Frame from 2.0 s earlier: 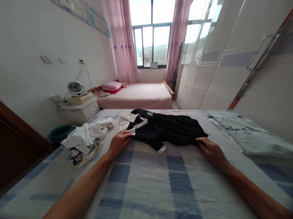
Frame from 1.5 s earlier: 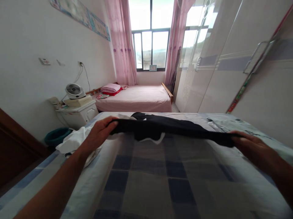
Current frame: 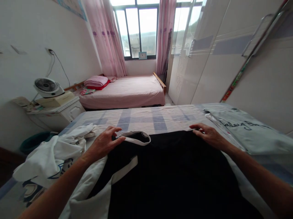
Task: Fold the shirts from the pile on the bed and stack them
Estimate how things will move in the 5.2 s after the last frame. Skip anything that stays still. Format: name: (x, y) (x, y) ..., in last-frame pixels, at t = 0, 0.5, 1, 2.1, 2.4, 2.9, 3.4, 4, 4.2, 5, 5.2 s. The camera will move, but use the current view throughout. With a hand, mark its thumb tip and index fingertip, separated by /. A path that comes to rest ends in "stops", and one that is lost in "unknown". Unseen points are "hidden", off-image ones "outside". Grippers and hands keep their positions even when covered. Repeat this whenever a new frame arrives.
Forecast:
black polo shirt with white collar: (165, 179) (166, 183) (167, 179) (164, 158) (165, 163) (164, 161) (163, 159) (162, 158) (162, 154) (160, 154) (158, 159)
left hand: (125, 138)/(124, 131) (136, 145)/(135, 141) (135, 126)/(135, 129) (121, 125)/(119, 131) (121, 129)/(119, 133) (136, 126)/(138, 123) (133, 118)/(129, 122) (129, 112)/(128, 113) (125, 103)/(124, 103) (137, 129)/(137, 123) (135, 143)/(136, 135)
right hand: (194, 131)/(190, 129) (187, 137)/(189, 137) (194, 127)/(192, 130) (193, 123)/(193, 125) (196, 129)/(197, 130) (186, 117)/(186, 121) (177, 115)/(177, 116) (179, 106)/(177, 108) (179, 101)/(179, 101) (185, 122)/(188, 117) (193, 135)/(191, 129)

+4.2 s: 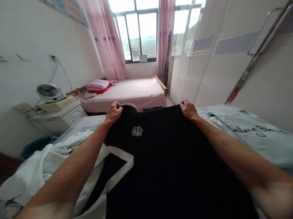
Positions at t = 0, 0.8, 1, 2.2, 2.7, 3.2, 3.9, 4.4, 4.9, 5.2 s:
black polo shirt with white collar: (163, 164) (161, 164) (158, 171) (157, 170) (156, 180) (158, 184) (156, 167) (157, 160) (159, 163) (159, 162)
left hand: (122, 108)/(122, 108) (136, 136)/(136, 129) (132, 154)/(134, 143) (140, 194)/(144, 180) outside outside outside unknown
right hand: (180, 104)/(180, 105) (188, 127)/(191, 122) (197, 143)/(195, 136) (231, 155)/(232, 160) (249, 195)/(251, 197) (253, 179)/(238, 165) (194, 160)/(187, 147) (213, 139)/(212, 141) (202, 128)/(203, 130) (198, 127)/(198, 128)

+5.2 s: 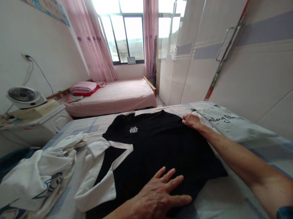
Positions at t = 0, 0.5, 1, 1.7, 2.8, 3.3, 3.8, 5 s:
black polo shirt with white collar: (153, 152) (153, 152) (154, 151) (154, 151) (151, 154) (153, 154) (157, 158) (155, 159)
left hand: outside/(192, 201) (179, 212)/(190, 200) (177, 211)/(190, 199) (178, 210)/(190, 198) (180, 213)/(189, 197) outside/(191, 196) (184, 194)/(185, 179) (189, 141)/(187, 138)
right hand: (183, 120)/(183, 121) (176, 115)/(178, 116) (174, 112)/(174, 114) (164, 113)/(165, 111) (154, 123)/(152, 118) (222, 161)/(222, 161) (216, 169)/(214, 163) (222, 172)/(219, 151)

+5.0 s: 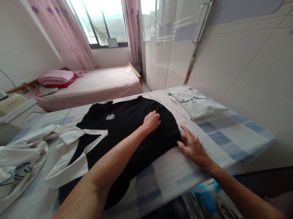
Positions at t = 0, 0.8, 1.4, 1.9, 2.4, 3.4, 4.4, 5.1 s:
black polo shirt with white collar: (128, 140) (131, 135) (132, 132) (133, 131) (129, 132) (129, 133) (125, 132) (133, 133)
left hand: (160, 121)/(159, 119) (153, 111)/(153, 113) (141, 100)/(142, 101) (140, 97)/(140, 96) (141, 137)/(143, 126) (141, 139)/(143, 128) (148, 168)/(159, 153) (99, 103)/(97, 103)
right hand: (179, 141)/(180, 126) (172, 145)/(167, 145) (171, 144)/(170, 147) (172, 143)/(170, 146) (150, 140)/(147, 127) (170, 111)/(170, 111) (148, 128)/(145, 118) (145, 95)/(147, 97)

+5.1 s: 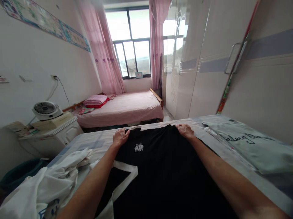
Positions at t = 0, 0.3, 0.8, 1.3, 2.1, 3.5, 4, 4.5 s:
left hand: (129, 130)/(127, 129) (131, 132)/(130, 128) (125, 130)/(125, 128) (138, 132)/(140, 129) (130, 125)/(130, 126) (144, 136)/(145, 132) stops
right hand: (177, 125)/(178, 127) (177, 127)/(176, 127) (177, 127)/(177, 127) (170, 127)/(169, 125) (172, 126)/(171, 127) (172, 130)/(173, 131) (173, 130)/(174, 131) (175, 126)/(173, 124)

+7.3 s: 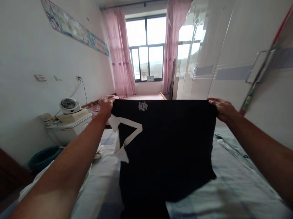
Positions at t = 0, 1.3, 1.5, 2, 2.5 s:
black polo shirt with white collar: (165, 146) (167, 163) (170, 161) (170, 168) (168, 166)
left hand: (115, 99)/(115, 97) (113, 177)/(120, 155) (106, 173)/(118, 148) (124, 165)/(123, 160) (132, 160)/(132, 162)
right hand: (209, 102)/(207, 99) (234, 176)/(229, 166) (240, 181)/(232, 166) (223, 169)/(219, 167) (206, 167)/(209, 167)

